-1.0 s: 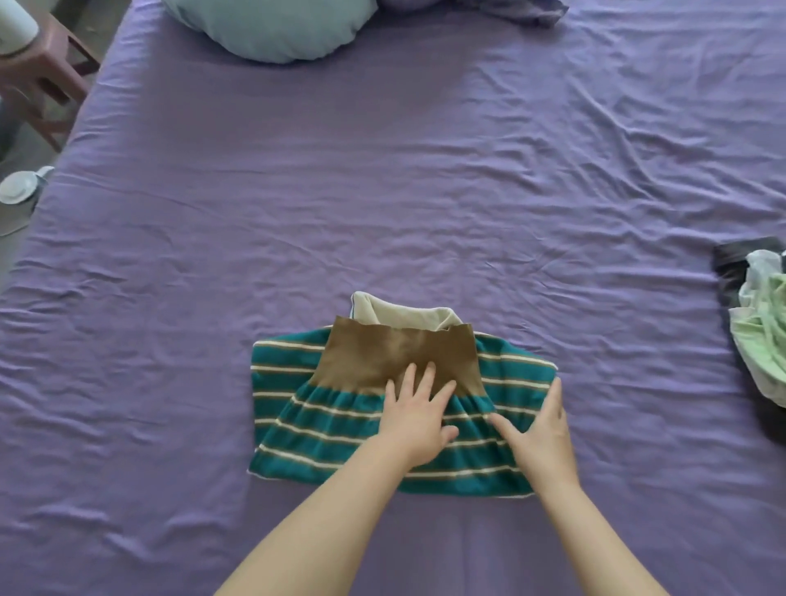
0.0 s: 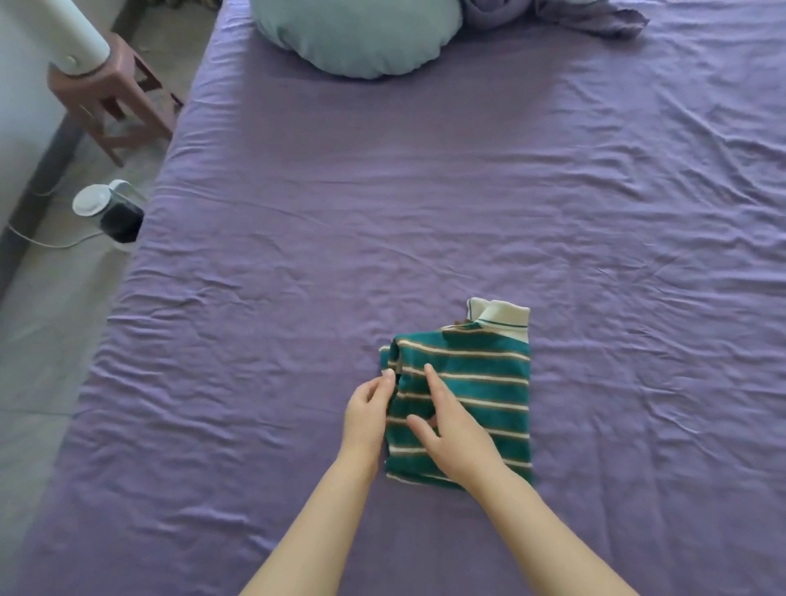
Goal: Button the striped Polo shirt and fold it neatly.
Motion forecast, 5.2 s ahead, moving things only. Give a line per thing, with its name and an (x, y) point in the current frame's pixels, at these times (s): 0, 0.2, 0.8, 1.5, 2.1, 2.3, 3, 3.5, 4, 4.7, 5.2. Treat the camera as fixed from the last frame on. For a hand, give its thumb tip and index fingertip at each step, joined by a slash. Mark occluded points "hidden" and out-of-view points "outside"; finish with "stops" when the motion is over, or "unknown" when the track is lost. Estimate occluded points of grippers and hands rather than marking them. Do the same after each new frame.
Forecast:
green striped polo shirt: (462, 399) (458, 402) (517, 421) outside outside outside outside outside outside outside hidden
left hand: (392, 371)/(400, 377) (424, 381)/(375, 372) (455, 370)/(462, 382) outside outside outside outside outside outside outside unknown
right hand: (406, 414)/(424, 360) (487, 401)/(503, 365) (557, 405)/(559, 391) outside outside outside outside outside outside outside unknown

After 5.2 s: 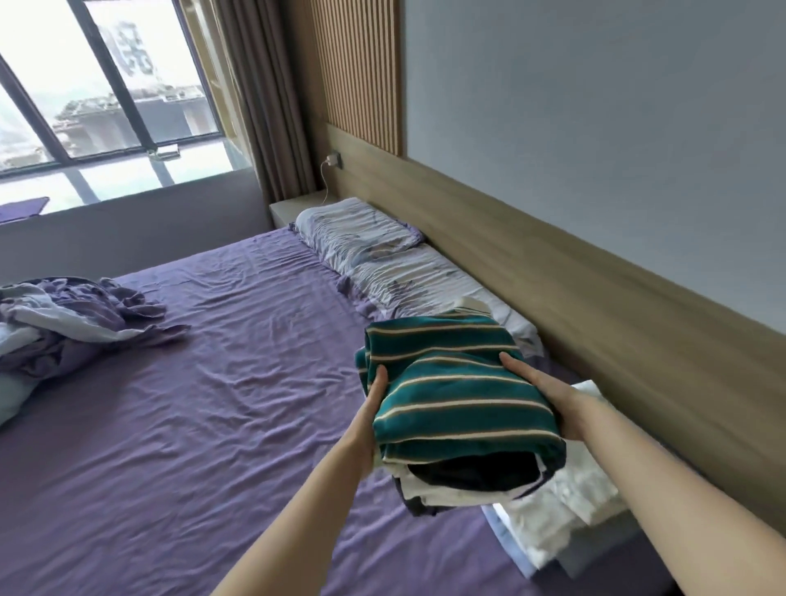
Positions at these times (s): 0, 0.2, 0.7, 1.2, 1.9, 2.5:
green striped polo shirt: (457, 387) (530, 387) (580, 419) (583, 425) (591, 431) (587, 441)
stack of folded olive, black and white clothes: (467, 465) (544, 462) (593, 460) (586, 459) stops
left hand: (383, 369)/(414, 389) (458, 368)/(483, 386) (538, 403)/(510, 416) (556, 409)/(520, 433) (606, 433)/(544, 404) (604, 439)/(557, 418)
right hand: (497, 362)/(488, 385) (571, 351)/(556, 370) (601, 378)/(592, 396) (570, 388)/(563, 363) (591, 418)/(575, 388) (582, 427)/(572, 403)

